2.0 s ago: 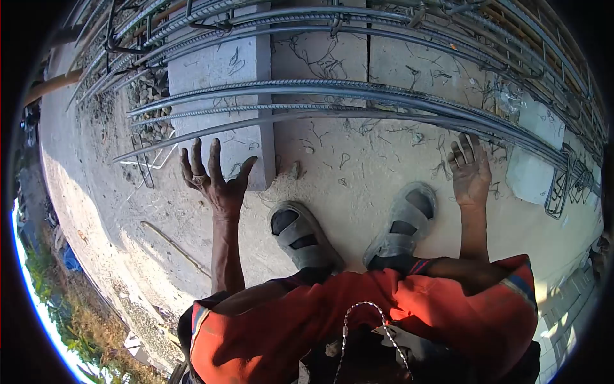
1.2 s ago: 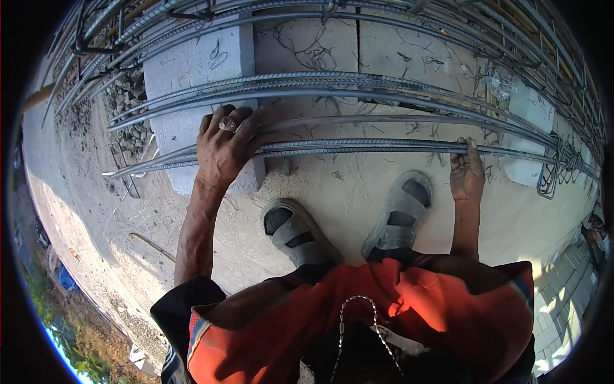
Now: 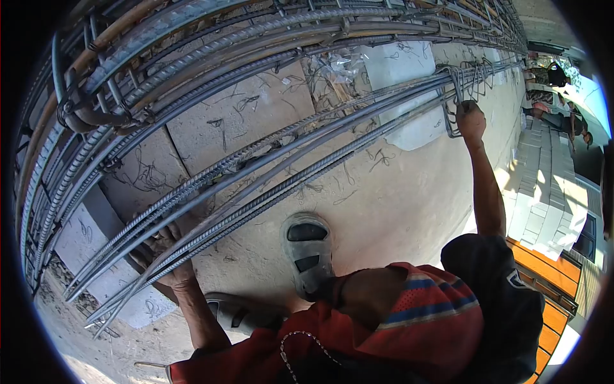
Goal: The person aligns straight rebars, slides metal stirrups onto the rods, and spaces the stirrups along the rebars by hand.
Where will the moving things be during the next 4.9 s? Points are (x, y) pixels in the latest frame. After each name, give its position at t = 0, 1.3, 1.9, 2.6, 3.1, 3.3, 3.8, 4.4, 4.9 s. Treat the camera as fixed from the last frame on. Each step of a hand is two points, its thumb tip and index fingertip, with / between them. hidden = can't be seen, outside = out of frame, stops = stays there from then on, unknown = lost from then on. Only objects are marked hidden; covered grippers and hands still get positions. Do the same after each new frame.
bundle of long straight rebars: (307, 146) (340, 155) (322, 167) (181, 231) (125, 297) (149, 250) (146, 219) (164, 223) (176, 208)
rectangular metal stirrup: (451, 104) (458, 102) (461, 116) (193, 274) (144, 294) (124, 292) (83, 314) (89, 305) (86, 299)
left hand: (132, 255)/(132, 224) (111, 270)/(106, 251) (113, 279)/(111, 258) (171, 269)/(191, 247) (159, 323)/(157, 298) (141, 317)/(156, 312) (101, 332)/(106, 325) (97, 321)/(105, 314) (94, 317)/(103, 311)
right hand: (460, 104)/(462, 106) (462, 100)/(466, 96) (467, 103)/(469, 103) (185, 283)/(194, 276) (149, 315)/(143, 298) (199, 253)/(137, 235) (187, 222)/(157, 215) (198, 236)/(150, 217) (211, 214)/(173, 199)

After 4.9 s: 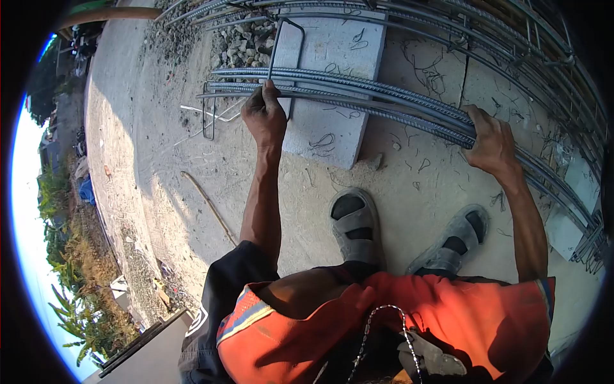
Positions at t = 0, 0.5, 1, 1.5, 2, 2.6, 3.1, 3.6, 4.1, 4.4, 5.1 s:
bundle of long straight rebars: (432, 115) (431, 114) (428, 103) (533, 166) (561, 197) (547, 180) (548, 189) (518, 179) (545, 198) (555, 200) (526, 185)
rectangular metal stirrup: (286, 65) (287, 68) (279, 69) (313, 79) stops
rectangular metal stirrup: hidden hidden hidden hidden hidden (593, 244) (593, 240) (588, 243) (592, 243) (594, 247) (570, 221)
rectangular metal stirrup: hidden hidden hidden hidden hidden (593, 247) (593, 241) (589, 244) (592, 244) (593, 248) (568, 222)
rectangular metal stirrup: hidden hidden hidden hidden hidden (594, 249) (593, 243) (590, 245) (594, 245) (596, 250) (580, 223)
left hand: (267, 82)/(277, 93) (270, 88)/(278, 86) (267, 105)/(276, 104) (252, 111)/(230, 106) (491, 169)/(525, 129) (486, 149)/(521, 129) (482, 206)/(501, 190) (466, 129)/(478, 122) (529, 97)/(546, 106) (535, 99)/(552, 110) (534, 98)/(553, 109)
right hand: (470, 144)/(466, 107) (459, 113)/(469, 112) (463, 89)/(478, 108) (492, 138)/(506, 126) (496, 261)/(500, 256) (575, 258)/(583, 265) (582, 259)/(582, 260) (584, 256)/(583, 258) (584, 251)/(584, 256) (588, 254)/(587, 257) (565, 242)/(565, 238)

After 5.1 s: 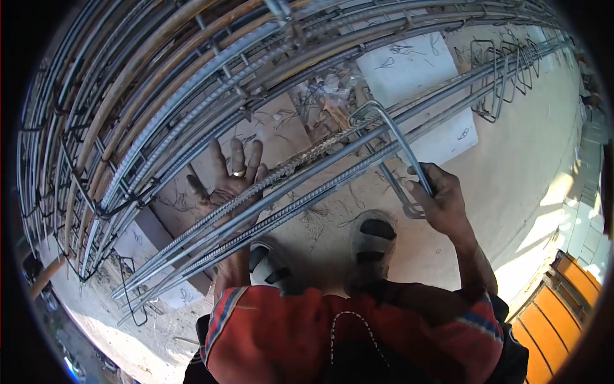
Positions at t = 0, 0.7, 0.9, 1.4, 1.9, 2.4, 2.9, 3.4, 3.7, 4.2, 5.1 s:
bundle of long straight rebars: (331, 163) (299, 168) (298, 171) (298, 171) (298, 171) (298, 171) (298, 171) (338, 143) (334, 140) (345, 136) (259, 196)
rectangular metal stirrup: (391, 158) (234, 228) (231, 240) (199, 238) (191, 254) stops
rectangular metal stirrup: (393, 158) (243, 220) (242, 230) (236, 234) (236, 234) (265, 191) (308, 187) (308, 187) (308, 187) (308, 187) (309, 182)
rectangular metal stirrup: (396, 158) (234, 227) (230, 235) (283, 183) (334, 165) (367, 157) (405, 145) (418, 134) (417, 133) (440, 104) (440, 109)
left hand: (185, 180)/(215, 139) (248, 218)/(261, 208) (228, 256)/(245, 247) (210, 258)/(222, 258) (199, 269)/(194, 265) (272, 234)/(261, 227) (281, 229)/(264, 214) (265, 214)/(245, 185) (258, 212)/(245, 187) (253, 213)/(243, 198) (287, 225)/(276, 213)
right hand: (409, 184)/(412, 173) (261, 256)/(265, 242) (249, 254)/(249, 244) (304, 220)/(302, 212) (349, 195)/(346, 184) (381, 181)/(380, 168) (427, 168)/(424, 156) (450, 149)/(447, 143) (449, 145)/(447, 140) (463, 131)/(465, 126) (334, 213)/(336, 205)

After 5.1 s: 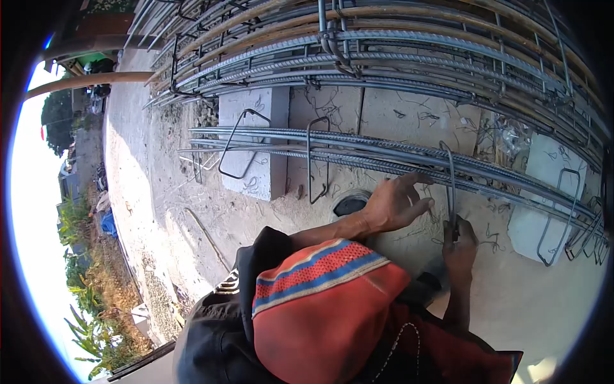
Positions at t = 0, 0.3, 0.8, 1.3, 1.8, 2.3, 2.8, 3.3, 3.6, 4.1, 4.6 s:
rectangular metal stirrup: (244, 144) (244, 144) (248, 140) (233, 151) (231, 152) (234, 147) stops
rectangular metal stirrup: (450, 187) (448, 175) (462, 157) (440, 169) (437, 167) (426, 172) stops
left hand: (431, 203)/(424, 187) (319, 173)/(308, 172) (243, 128)/(233, 136) (213, 129)/(220, 146) (215, 132)/(210, 138) (302, 121)/(294, 122) (296, 202)/(291, 191) (512, 269)/(512, 261) unknown
right hand: (448, 226)/(454, 221) (450, 210)/(449, 217) (442, 204)/(448, 199) (445, 212)/(449, 209) (436, 207)/(444, 202) (464, 220)/(478, 207) (427, 374)/(423, 375) unknown

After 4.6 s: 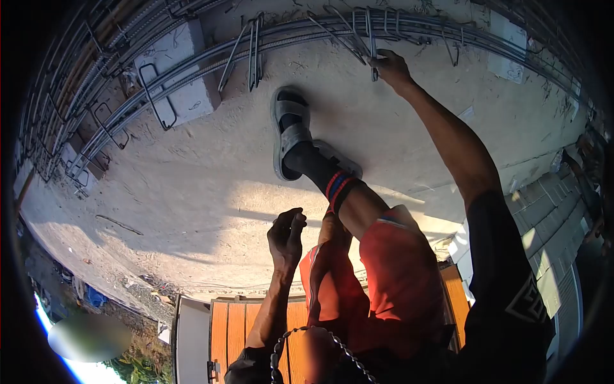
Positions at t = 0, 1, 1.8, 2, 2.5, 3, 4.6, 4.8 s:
bundle of long straight rebars: (326, 29) (326, 29) (326, 29) (326, 29) (326, 29) (375, 44) (397, 35) (396, 31)
bunch of metal stirrups: (376, 38) (385, 28) (404, 31) (424, 30) (462, 34) (467, 32) (526, 61) (528, 62)
bunch of metal stirrups: (341, 36) (348, 44) (336, 44) (340, 40) (315, 29) stops
left hand: (300, 214)/(300, 209) (382, 41)/(383, 52) (355, 50)/(357, 63) (363, 59)/(355, 55) (396, 36)/(402, 39) (379, 10)/(399, 9) (415, 21)/(416, 10) (417, 13)/(417, 6)
right hand: (371, 59)/(379, 51) (401, 48)/(412, 36) (419, 48)/(426, 45) (441, 46)/(448, 47) (464, 52)/(479, 46) (476, 56)/(481, 46) (539, 68)/(543, 65) (543, 69)/(546, 66)

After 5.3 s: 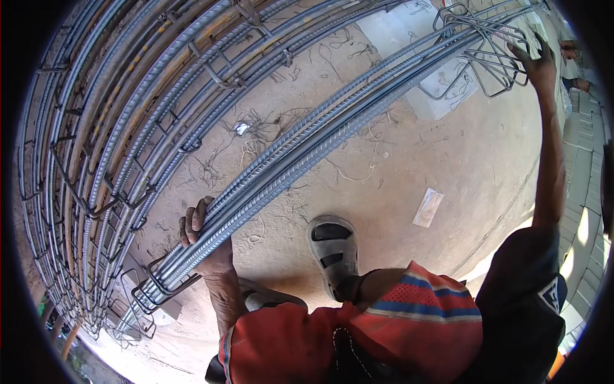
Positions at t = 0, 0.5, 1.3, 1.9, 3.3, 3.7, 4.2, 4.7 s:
bundle of long straight rebars: (288, 158) (285, 155) (287, 162) (220, 220) (178, 260) stops
bunch of metal stirrups: (480, 53) (474, 55) (464, 31) (478, 51) stops
bunch of metal stirrups: (163, 280) (163, 280) (163, 280) (163, 280) (160, 283) (202, 259) (231, 237) (223, 243)
rectangular metal stirrup: hidden hidden hidden hidden (316, 147) (307, 132) hidden hidden
left hand: (195, 213)/(189, 226) (204, 211)/(193, 209) (226, 214)/(215, 207) (196, 214)/(202, 218) (170, 289)/(165, 291) (196, 271)/(189, 263) (160, 312)/(159, 313) (137, 298)/(135, 300)
right hand: (518, 44)/(535, 36) (454, 74)/(463, 72) (467, 49)/(464, 18) (469, 91)/(472, 75) (343, 160)/(349, 160) (342, 155)/(348, 147) (257, 240)/(260, 225) (224, 268)/(234, 262)

